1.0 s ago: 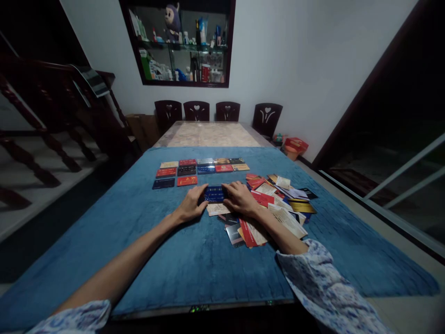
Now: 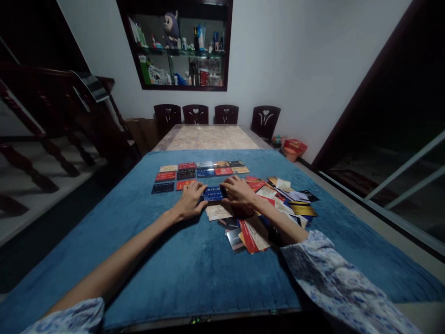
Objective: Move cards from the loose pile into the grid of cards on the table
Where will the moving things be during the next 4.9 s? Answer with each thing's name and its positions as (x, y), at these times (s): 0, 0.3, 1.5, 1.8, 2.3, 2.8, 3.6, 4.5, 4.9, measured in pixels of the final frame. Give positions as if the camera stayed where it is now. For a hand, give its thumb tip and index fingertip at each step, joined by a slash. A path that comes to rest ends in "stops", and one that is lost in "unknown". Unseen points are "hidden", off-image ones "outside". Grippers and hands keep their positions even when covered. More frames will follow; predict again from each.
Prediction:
dark blue card: (213, 194) (211, 189) (205, 170) stops
left hand: (205, 201)/(209, 187) (204, 196)/(208, 185) (200, 178)/(202, 172) (200, 177)/(202, 172) (200, 177)/(201, 173) (200, 177)/(202, 173) (204, 178)/(207, 173) (223, 195)/(237, 188) (224, 195)/(233, 194)
right hand: (222, 201)/(218, 186) (221, 196)/(217, 183) (214, 177)/(211, 170) (214, 177)/(210, 170) (213, 177)/(211, 171) (213, 177)/(211, 172) (218, 176)/(214, 172) (239, 186)/(236, 186) (240, 186)/(238, 188)

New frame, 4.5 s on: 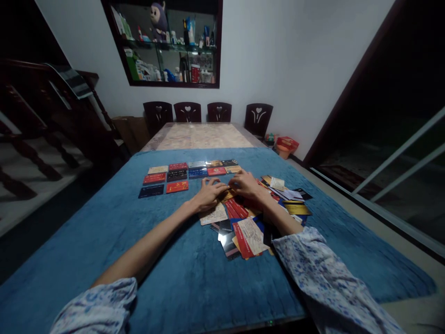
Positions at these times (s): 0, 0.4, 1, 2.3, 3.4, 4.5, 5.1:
gold card: (227, 195) (227, 195) (222, 194) (217, 193) (216, 187) stops
left hand: (216, 197)/(231, 189) (217, 197)/(226, 195) (211, 197)/(221, 189) (209, 196)/(214, 195) (206, 189)/(211, 189) (207, 192)/(213, 181) (207, 193)/(212, 179)
right hand: (232, 187)/(229, 187) (233, 187)/(232, 188) (226, 190)/(223, 189) (220, 201)/(222, 195) unknown

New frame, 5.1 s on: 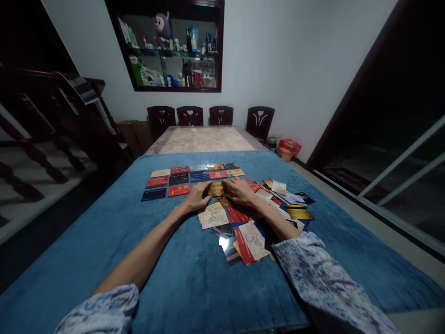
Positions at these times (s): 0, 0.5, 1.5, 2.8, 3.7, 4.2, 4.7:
gold card: (217, 189) (218, 189) (220, 175) (216, 165) stops
left hand: (209, 196)/(213, 183) (210, 196)/(214, 184) (212, 182)/(215, 175) (211, 170)/(210, 170) (210, 171)/(210, 171) (210, 168)/(212, 166) (208, 173)/(212, 172)
right hand: (226, 195)/(221, 183) (225, 195)/(222, 183) (229, 182)/(227, 176) (224, 169)/(220, 165) (223, 169)/(219, 167) (223, 169)/(219, 163) (228, 169)/(224, 171)

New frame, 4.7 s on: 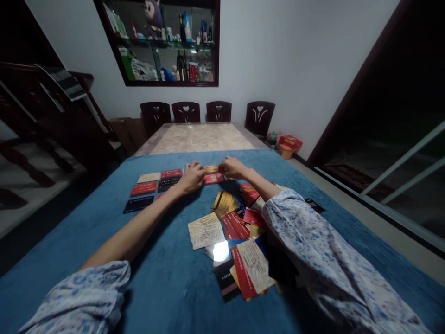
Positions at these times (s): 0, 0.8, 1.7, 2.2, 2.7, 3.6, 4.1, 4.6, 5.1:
beige printed card: (206, 231) (206, 231) (206, 231) (207, 230) (206, 225) (203, 217) stops
left hand: (202, 177)/(207, 176) (196, 204)/(204, 203) (199, 250)/(201, 235) (199, 246)/(203, 239) (195, 236)/(200, 235) (189, 222)/(199, 211) (190, 222)/(198, 208) (194, 227)/(200, 207) (195, 228)/(200, 208)
right hand: (225, 172)/(220, 174) (221, 198)/(218, 200) (216, 225)/(212, 225) (214, 232)/(213, 230) (215, 235)/(212, 230) (218, 218)/(210, 209) (218, 218)/(207, 204) (215, 224)/(209, 204) (215, 226)/(210, 205)

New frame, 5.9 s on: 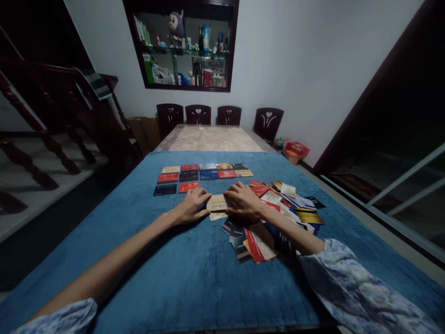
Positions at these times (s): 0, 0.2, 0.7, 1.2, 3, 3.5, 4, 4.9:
beige printed card: (218, 202) (212, 199) (192, 189) (174, 177) (170, 171) stops
left hand: (209, 211)/(214, 198) (205, 208)/(209, 196) (184, 196)/(189, 186) (168, 183)/(173, 176) (165, 177)/(168, 174) (163, 176)/(167, 175) unknown
right hand: (227, 212)/(223, 198) (222, 209)/(219, 196) (204, 196)/(202, 187) (185, 183)/(185, 177) (180, 173)/(180, 173) (179, 173)/(180, 172) (179, 169)/(178, 169) (200, 177)/(200, 180)

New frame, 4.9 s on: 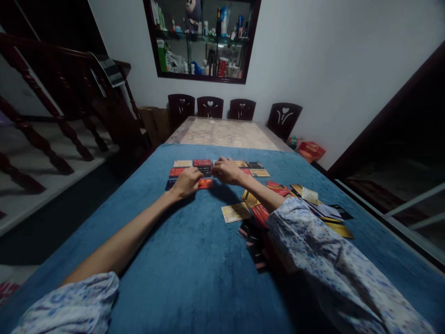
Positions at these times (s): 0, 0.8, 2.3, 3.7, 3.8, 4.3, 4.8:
beige printed card: (236, 212) (237, 212) (235, 207) (230, 200) stops
left hand: (198, 179)/(203, 180) (230, 208)/(230, 210) (226, 204)/(229, 205) (220, 206)/(228, 194) stops
right hand: (214, 174)/(213, 176) (245, 202)/(243, 203) (242, 204)/(237, 203) (243, 203)/(235, 192) (243, 203)/(235, 192) (240, 205)/(236, 190) (239, 207)/(236, 192)

